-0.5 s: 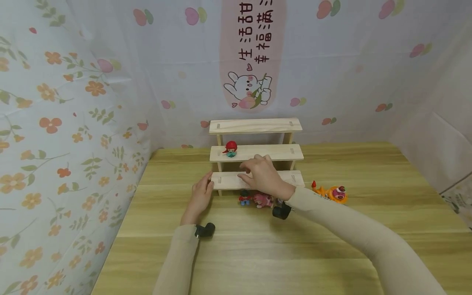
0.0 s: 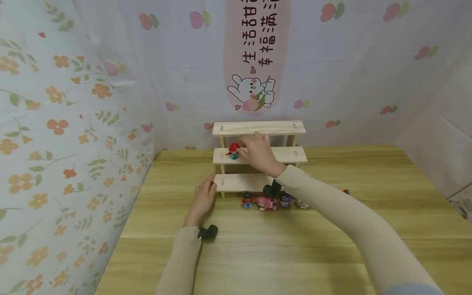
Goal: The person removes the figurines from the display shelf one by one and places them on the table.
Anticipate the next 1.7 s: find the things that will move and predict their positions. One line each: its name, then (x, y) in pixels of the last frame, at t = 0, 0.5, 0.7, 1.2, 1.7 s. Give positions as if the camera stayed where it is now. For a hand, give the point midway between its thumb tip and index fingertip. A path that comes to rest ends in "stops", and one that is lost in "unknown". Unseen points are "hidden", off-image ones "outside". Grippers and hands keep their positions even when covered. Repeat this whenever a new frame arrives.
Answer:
red-haired mermaid figurine: (234, 151) (233, 151) (234, 152) (228, 167) (229, 196)
right hand: (238, 149) (234, 150) (234, 152) (231, 167) (232, 197)

